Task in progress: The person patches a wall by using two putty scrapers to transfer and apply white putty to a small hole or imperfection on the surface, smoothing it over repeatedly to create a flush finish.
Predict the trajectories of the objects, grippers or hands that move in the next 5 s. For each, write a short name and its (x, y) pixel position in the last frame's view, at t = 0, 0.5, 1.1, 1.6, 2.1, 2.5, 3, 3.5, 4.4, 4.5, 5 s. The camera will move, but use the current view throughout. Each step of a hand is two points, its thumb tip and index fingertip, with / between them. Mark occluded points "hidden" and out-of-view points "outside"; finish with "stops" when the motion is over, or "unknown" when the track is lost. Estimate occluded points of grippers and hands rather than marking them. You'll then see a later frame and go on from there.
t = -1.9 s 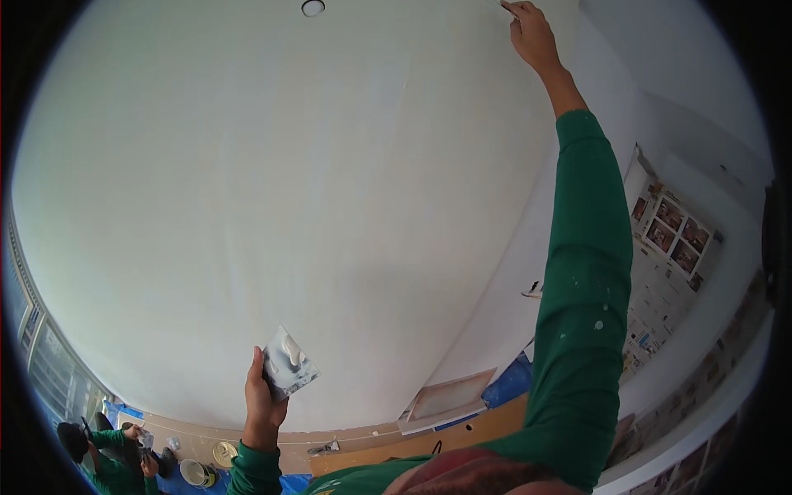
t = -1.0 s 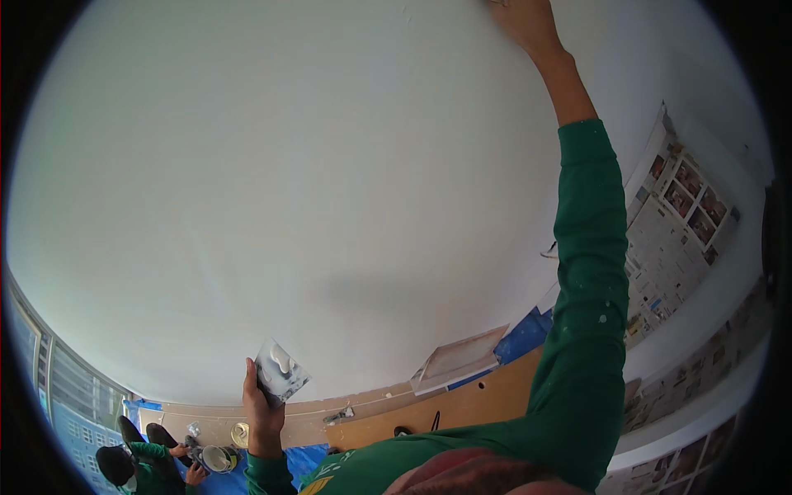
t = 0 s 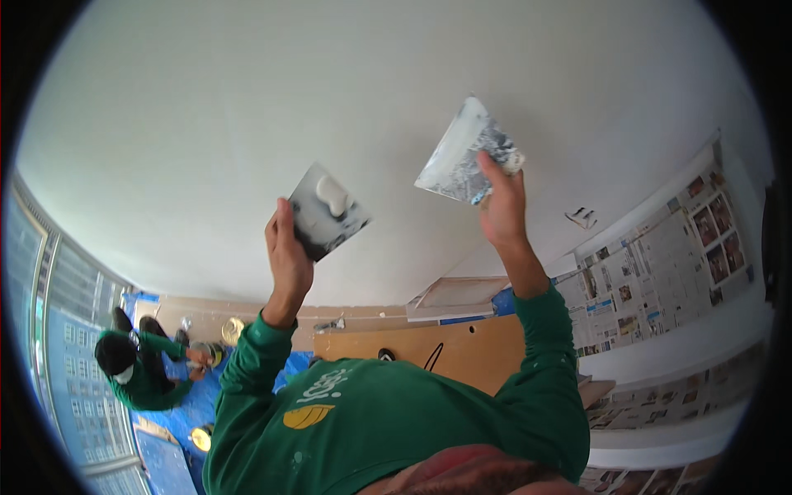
small metal putty scraper: (327, 212) (365, 210) (311, 286) (305, 289) (308, 285) (308, 282) (334, 259) (336, 255) (334, 278) (327, 276) (300, 295)
wide metal putty scraper: (467, 155) (414, 236) hidden hidden outside (543, 40) (458, 150) (401, 214) (483, 48) outside hidden
left hand: (278, 204)/(305, 200) (361, 267)/(362, 206) (281, 279)/(300, 273) (278, 286)/(295, 277) (283, 276)/(303, 271) (282, 266)/(303, 265) (303, 233)/(335, 235) (278, 218)/(330, 228) (321, 307)/(329, 276) (315, 305)/(319, 277) (287, 300)/(294, 286)
right hand: (483, 154)/(476, 138) (460, 203)/(436, 207) unknown

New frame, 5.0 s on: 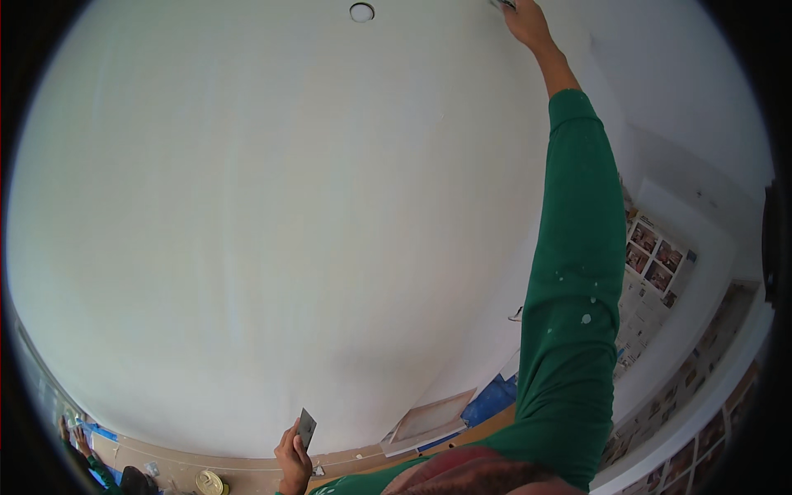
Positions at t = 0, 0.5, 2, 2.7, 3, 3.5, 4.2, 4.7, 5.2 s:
small metal putty scraper: (306, 428) (299, 424) (332, 367) (258, 364) (291, 344) (265, 384) (252, 415) (261, 409) (270, 408)
wide metal putty scraper: (501, 4) (508, 15) (401, 404) (340, 341) (333, 354) (457, 74) hidden hidden (373, 188)
left hand: (295, 433)/(297, 421) (287, 428)/(292, 419) (277, 349)/(319, 350) (264, 408)/(254, 350) (301, 391)/(288, 342) (262, 401)/(260, 385) (246, 422)/(246, 415) (252, 413)/(255, 407) (261, 413)/(265, 407)
right hand: (507, 3)/outside (504, 13)/(494, 2) (393, 402)/(369, 373) (364, 322)/(348, 321) (349, 328)/(339, 333) (469, 65)/(461, 58) outside (449, 56)/(437, 42) (387, 207)/(374, 179)

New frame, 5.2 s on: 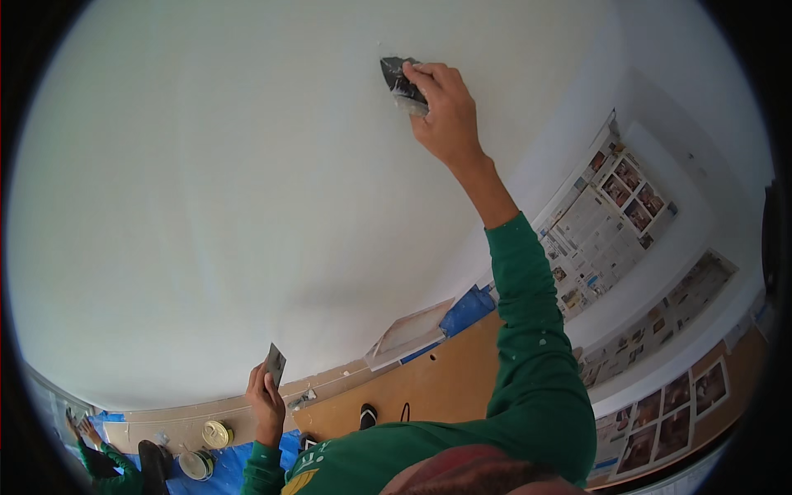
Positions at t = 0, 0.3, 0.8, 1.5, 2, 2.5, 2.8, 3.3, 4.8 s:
small metal putty scraper: (275, 364) (285, 353) (321, 337) (335, 311) (273, 359) (248, 405) (230, 382) (252, 382) outside
wide metal putty scraper: (402, 82) (360, 172) (379, 364) (411, 324) outside outside outside outside (413, 437)
left hand: (267, 373)/(268, 362) (267, 357)/(278, 353) (282, 320)/(331, 308) (351, 364)/(335, 312) (272, 380)/(266, 361) (246, 413)/(241, 407) (229, 392)/(223, 381) (246, 391)/(244, 380) outside
right hand: (418, 106)/(406, 71) (385, 185)/(370, 155) (393, 376)/(381, 381) (430, 283)/(406, 290) outside unknown

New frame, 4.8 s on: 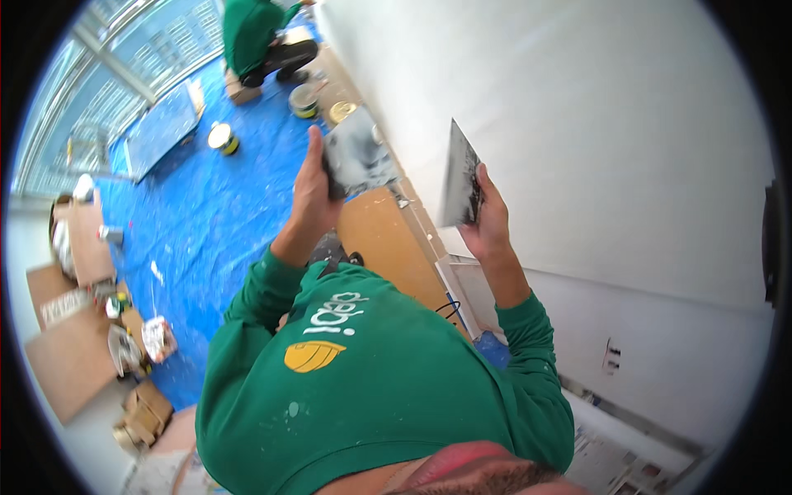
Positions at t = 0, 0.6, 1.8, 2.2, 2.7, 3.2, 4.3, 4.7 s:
small metal putty scraper: (358, 156) (279, 122) (299, 45) (302, 32) (304, 7) (337, 35) (225, 56) (283, 93)
wide metal putty scraper: (460, 177) (345, 134) outside (335, 42) (346, 32) (346, 16) (258, 44) (301, 56)
left hand: (312, 130)/(353, 131) (237, 118)/(269, 112) (261, 55)/(282, 42) (266, 44)/(287, 30) (283, 17)/(305, 26) (324, 20)/(326, 38) (210, 48)/(224, 52) (278, 81)/(278, 96)
right hand: (477, 167)/(457, 165) (324, 147)/(334, 155) (384, 3)/(374, 1) (337, 40)/(329, 34) (365, 23)/(358, 23) (365, 8)/(356, 7) (267, 57)/(256, 46) (308, 63)/(302, 55)

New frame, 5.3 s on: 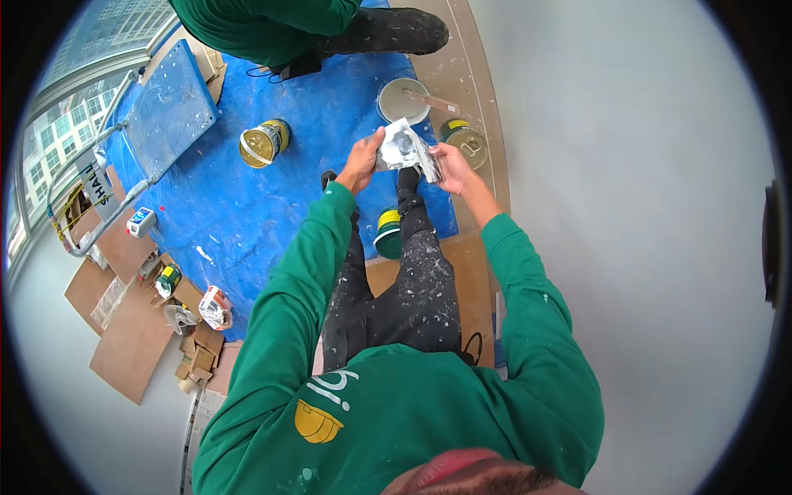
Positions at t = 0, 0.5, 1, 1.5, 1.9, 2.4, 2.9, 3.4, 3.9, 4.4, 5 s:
small metal putty scraper: (396, 146) (391, 131) (400, 124) (401, 120) (416, 124) (400, 126) (379, 176) (364, 203) (375, 181) (363, 152) (352, 153)
wide metal putty scraper: (426, 157) (450, 118) (432, 118) (448, 153) (445, 138) (438, 138) (417, 125) (418, 128) (406, 130) (345, 135) (332, 139)
left hand: (382, 129)/(394, 137) (373, 116)/(386, 122) (384, 118)/(392, 121) (379, 107)/(391, 111) (396, 108)/(409, 113) (385, 111)/(394, 120) (362, 162)/(371, 168) (348, 192)/(357, 197) (357, 169)/(369, 173) (344, 140)/(355, 143) (331, 143)/(342, 145)
right hand: (432, 149)/(418, 153) (464, 120)/(464, 115) (446, 133)/(446, 124) (456, 155)/(450, 160) (454, 145)/(449, 147) (445, 161)/(434, 144) (427, 118)/(429, 117) (431, 123)/(430, 123) (419, 129)/(419, 130) (426, 101)/(425, 84) (429, 118)/(436, 115)

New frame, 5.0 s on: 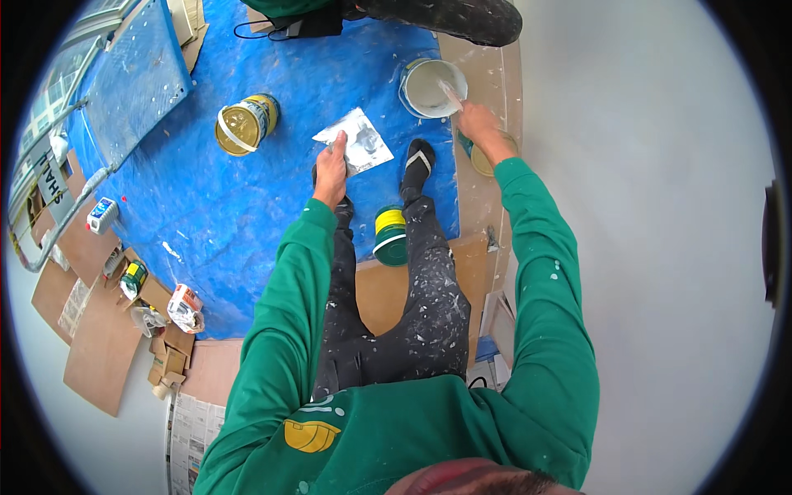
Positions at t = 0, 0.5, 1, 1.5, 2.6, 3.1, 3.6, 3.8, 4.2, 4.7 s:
small metal putty scraper: (366, 147) (361, 141) (376, 120) (416, 94) (420, 101) (407, 103) (404, 112) (412, 131) (459, 163) (519, 262)
wide metal putty scraper: (340, 127) (330, 124) (342, 106) (391, 70) (406, 70) (389, 73) (387, 82) (396, 96) (444, 108) (532, 169)
wooden stirring stick: (457, 103) (448, 119) (477, 155) (498, 191) (485, 168) (493, 164) (459, 114) (463, 119) (493, 144) hidden
left hand: (340, 133)/(352, 136) (338, 128)/(346, 133) (356, 105)/(357, 119) (398, 75)/(393, 106) (400, 73)/(410, 93) (385, 79)/(393, 101) (382, 87)/(386, 116) (385, 103)/(396, 129) (430, 124)/(443, 154) (500, 211)/(505, 228)
right hand: (457, 112)/(464, 108) (443, 113)/(443, 112) (501, 173)/(491, 164) (534, 230)/(523, 211) (526, 246)/(528, 221) (523, 239)/(529, 215) (482, 149)/(482, 131) (477, 130)/(483, 115) (506, 161)/(476, 158) (567, 211)/(546, 204)

